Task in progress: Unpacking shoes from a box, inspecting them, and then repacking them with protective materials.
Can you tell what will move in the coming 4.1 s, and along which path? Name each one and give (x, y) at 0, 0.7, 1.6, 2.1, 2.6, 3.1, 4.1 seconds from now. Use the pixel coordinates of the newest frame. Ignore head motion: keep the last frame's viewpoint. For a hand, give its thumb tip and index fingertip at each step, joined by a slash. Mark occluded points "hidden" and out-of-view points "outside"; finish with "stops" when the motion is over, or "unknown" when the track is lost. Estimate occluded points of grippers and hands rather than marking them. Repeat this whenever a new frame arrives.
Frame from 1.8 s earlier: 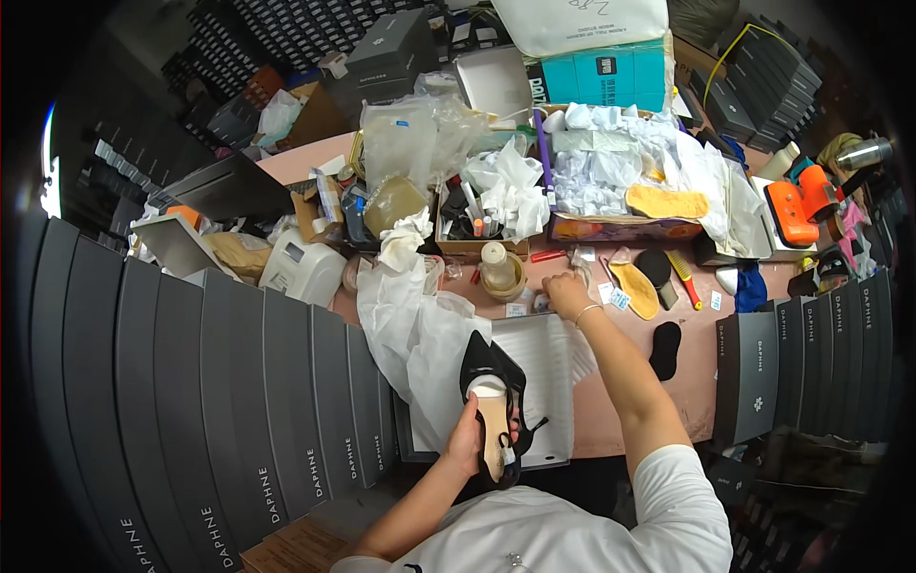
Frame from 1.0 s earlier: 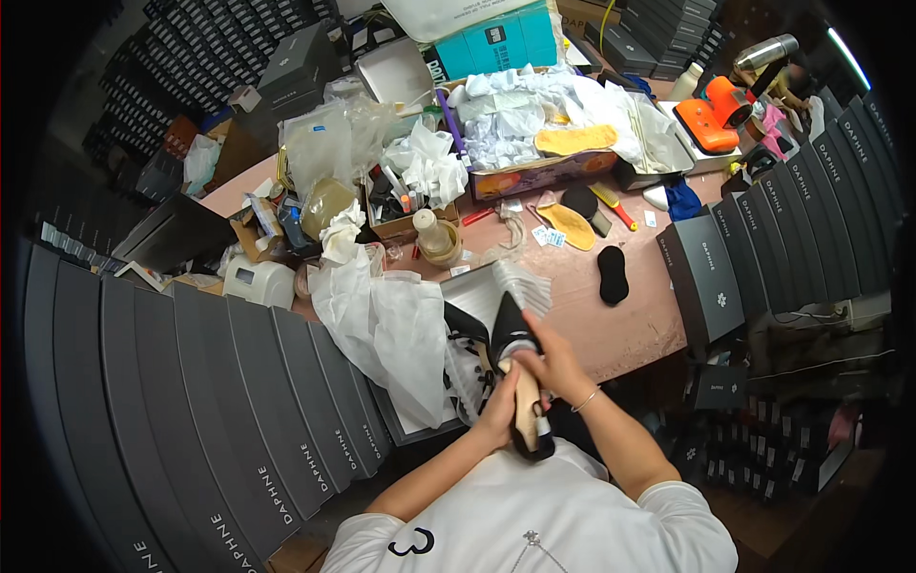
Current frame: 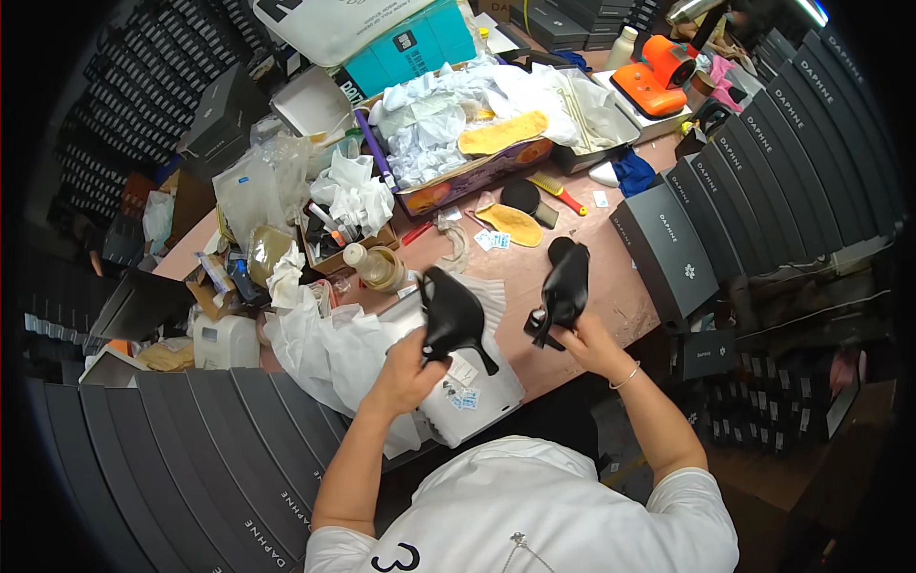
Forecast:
black high-heeled shoe: (563, 294) (477, 387) (480, 367) (507, 356) (505, 335) stops
black high-heeled shoe: (455, 319) (414, 411) (410, 394) (421, 382) (370, 407) (417, 410) (446, 433)
white translucent shoe bag: (343, 358) (343, 358) (343, 358) (343, 358) (343, 358) (350, 381) (361, 397)
left hand: (448, 366)/(448, 343) (389, 375)/(432, 380) (389, 369)/(440, 376) (401, 361)/(442, 364) (466, 435)/(471, 416) (342, 338)/(340, 349) (422, 381)/(421, 366)
right hand: (548, 336)/(539, 321) (489, 350)/(452, 374) (499, 356)/(462, 366) (515, 328)/(499, 349) (506, 433)/(463, 394) (554, 411)/(503, 381) (537, 382)/(490, 382)

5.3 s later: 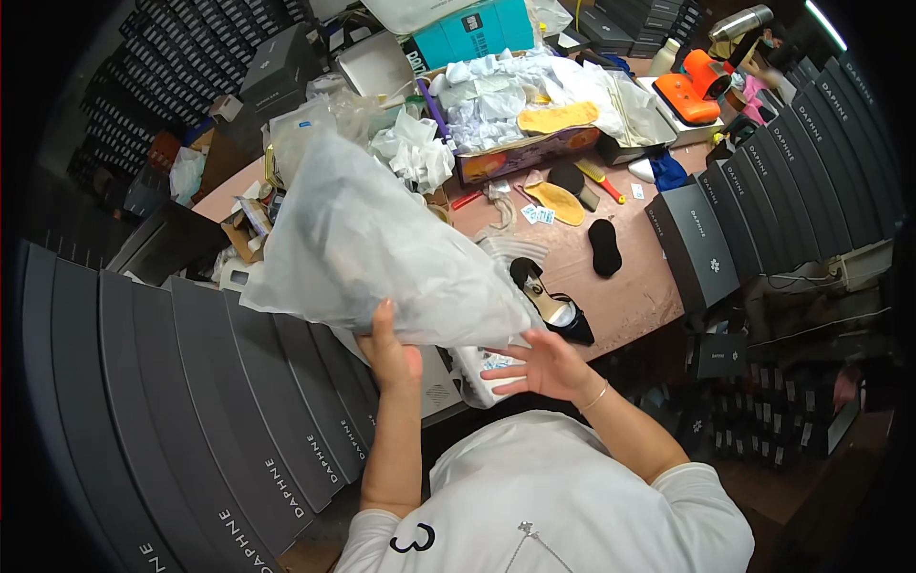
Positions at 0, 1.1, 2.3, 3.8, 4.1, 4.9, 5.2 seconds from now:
black high-heeled shoe: (550, 301) (531, 293) (513, 333) (526, 329) (483, 358) (479, 373) (480, 363)
white translucent shoe bag: (379, 255) (506, 337) (463, 328) stops
white translucent shoe bag: (339, 282) (339, 282) (339, 282) (365, 259) (415, 302) (453, 296) (450, 276)
left hand: (406, 307)/(393, 290) (498, 331)/(496, 316) (506, 390)/(482, 331) (386, 294)/(377, 309) (392, 370)/(380, 369) (407, 371)/(403, 363) (440, 372)/(438, 364)
right hand: (527, 326)/(495, 319) (542, 314)/(547, 287) (561, 300)/(521, 314) (596, 391)/(528, 349) (504, 390)/(481, 360) (500, 419)/(474, 359) (488, 403)/(476, 340)

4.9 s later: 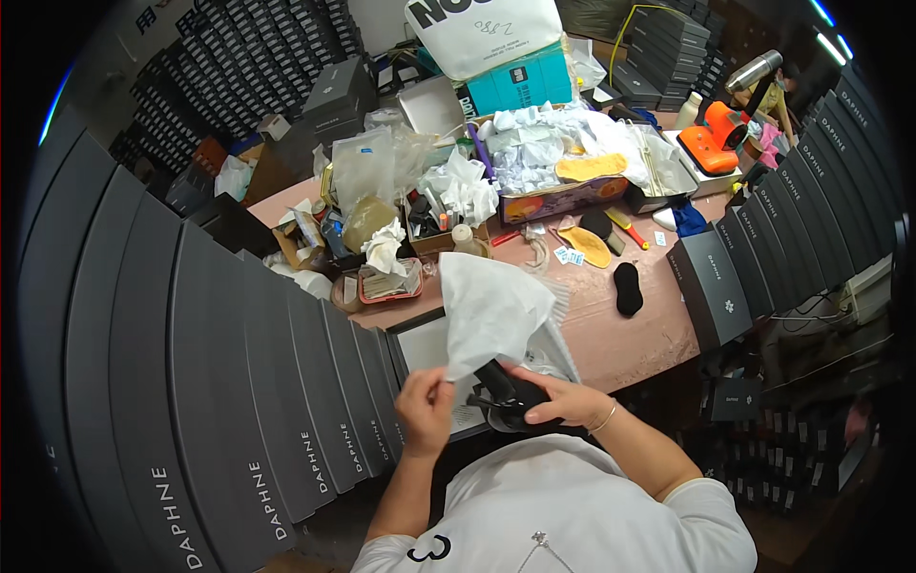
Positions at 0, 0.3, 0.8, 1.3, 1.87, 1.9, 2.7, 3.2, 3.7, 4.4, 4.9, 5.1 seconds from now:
black high-heeled shoe: (507, 390) (510, 380) (524, 329) hidden hidden hidden hidden hidden hidden hidden hidden hidden
white translucent shoe bag: (501, 336) (501, 336) (501, 336) (501, 336) (507, 367) (507, 366) hidden hidden hidden hidden hidden hidden
white translucent shoe bag: (490, 315) (488, 298) (509, 299) (574, 325) (627, 305) (627, 305) (627, 305) (615, 307) (554, 318) (509, 341) (507, 356) (502, 359)
gray shoebox base: (537, 365) (537, 365) (537, 365) (537, 365) (537, 365) (537, 365) (537, 365) (537, 365) (537, 365) (537, 365) (537, 365) (507, 356)
white ribbed foam sheet: (554, 322) (554, 322) (554, 322) (554, 322) (554, 322) (554, 322) (532, 324) (556, 315) (549, 267) stops
left hand: (444, 376)/(441, 369) (475, 377)/(474, 369) (526, 387)/(524, 379) (579, 442)/(583, 427) (504, 419)/(508, 432) (499, 419)/(500, 431) (521, 402)/(515, 379) (539, 358)/(528, 348) (544, 326)/(573, 326) (514, 342)/(485, 332) (527, 344)/(508, 332) (520, 348)/(501, 335)
right hand: (525, 425)/(504, 374) (515, 410)/(507, 356) (521, 375)/(520, 349) (544, 344)/(555, 309) (517, 399)/(514, 372) (519, 399)/(515, 373) (557, 375)/(553, 350) (650, 325)/(651, 319) (558, 368)/(550, 365) (526, 373)/(540, 342) (565, 349)/(570, 350) (552, 367)/(551, 375)

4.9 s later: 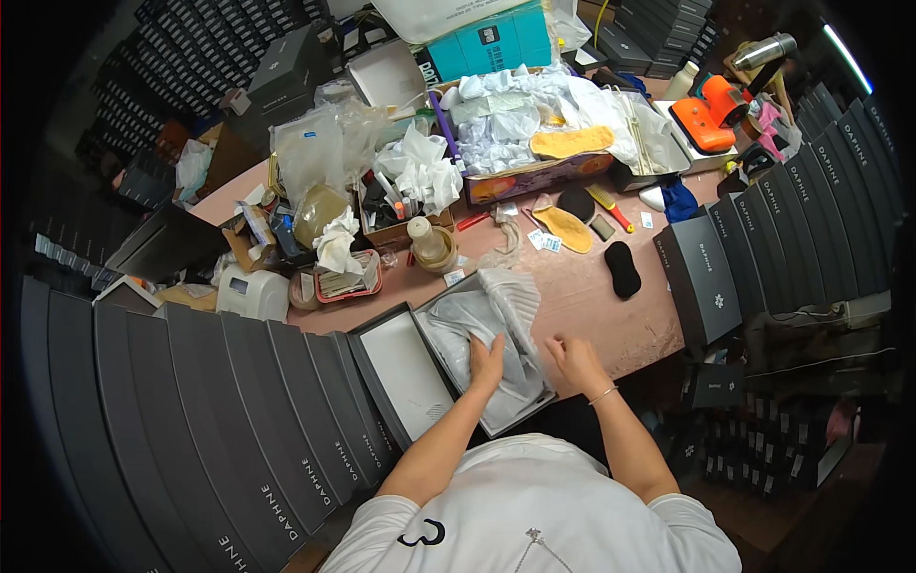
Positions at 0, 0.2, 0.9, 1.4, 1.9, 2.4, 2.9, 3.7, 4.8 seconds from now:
gray shoebox base: (484, 352) (478, 356) (479, 357) (479, 357) (482, 380) (478, 359) hidden hidden (703, 287)
gray DAPHNE shoebox lid: (405, 372) (405, 372) (397, 377) (400, 377) (478, 372) (482, 354) hidden hidden (735, 274)
white ribbed foam sheet: (514, 308) (514, 308) (498, 349) (460, 368) hidden hidden hidden hidden hidden
left hand: (501, 336)/(480, 322) (493, 341)/(473, 324) (441, 384)/(430, 374) (450, 397)/(435, 368) (431, 417)/(421, 386) (451, 362)/(458, 359) (573, 401)/(577, 370) (401, 407)/(402, 355) (391, 386)/(375, 373)
right hand: (541, 347)/(547, 344) (528, 360)/(527, 367) (501, 360)/(513, 317) (473, 395)/(466, 347) (513, 355)/(516, 321) (506, 350)/(516, 318) (716, 223)/(722, 188) unknown

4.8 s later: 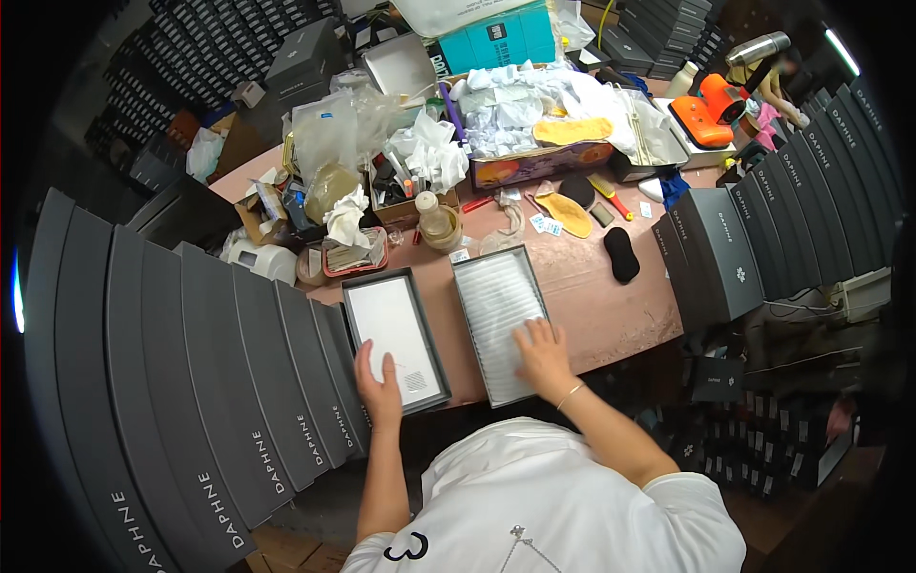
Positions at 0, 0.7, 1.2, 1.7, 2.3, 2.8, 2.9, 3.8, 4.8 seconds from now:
gray DAPHNE shoebox lid: (395, 342) (396, 311) stops
white ribbed foam sheet: (504, 318) (444, 340) (449, 290) stops
white translucent shoe bag: hidden (495, 317) (477, 320) (458, 333) (420, 320) (412, 313) (419, 313) (397, 330) (397, 330)
black high-heeled shoe: hidden (494, 314) (478, 326) (473, 302) (536, 286) (539, 295) (516, 337) (483, 379) (483, 383)
left hand: (392, 357)/(376, 345) (423, 348)/(412, 338) (492, 382)/(473, 356) (409, 344)/(440, 338) (322, 337)/(348, 319) (419, 334)/(395, 315) (426, 319)/(413, 300) (456, 352)/(495, 364) (451, 357)/(490, 359)
right hand: (511, 363)/(514, 338) (514, 361)/(512, 348) (481, 361)/(489, 360) (458, 396)/(447, 385) (568, 298)/(570, 287) (595, 281)/(593, 278) (566, 304)/(564, 296) (483, 372)/(481, 365) (478, 359)/(476, 349)

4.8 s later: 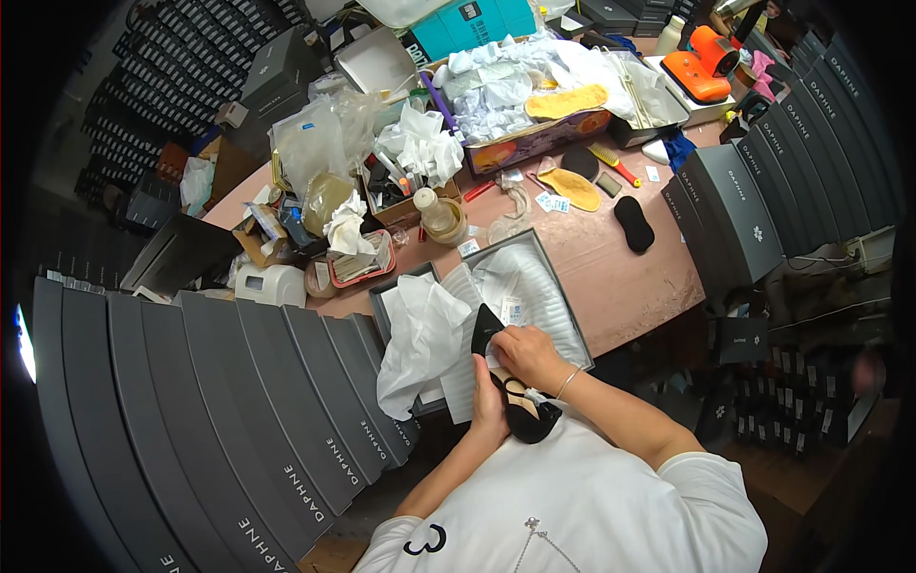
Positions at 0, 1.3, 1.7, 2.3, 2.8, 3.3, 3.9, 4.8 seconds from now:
black high-heeled shoe: (508, 375) (482, 361) (492, 366) (498, 367) (484, 363) (489, 371) (494, 371) (495, 347)
crumpled white tissue stuffing: hidden (497, 326) (500, 287) stops
white shoe toe insert: hidden (468, 337) (474, 339) (482, 342) (529, 257) (529, 257) (529, 257) hidden
left hand: (472, 354)/(512, 349) (442, 347)/(483, 340) (448, 350)/(486, 340) (450, 349)/(490, 343) (438, 349)/(467, 333) (435, 310)/(456, 320) (452, 311)/(465, 316) (468, 339)/(498, 333)
right hand: (500, 351)/(497, 342) (507, 335)/(508, 328) (487, 353)/(490, 347) (499, 354)/(497, 347) (434, 347)/(454, 344) (436, 363)/(467, 371) (461, 381)/(469, 367) (505, 357)/(504, 331)

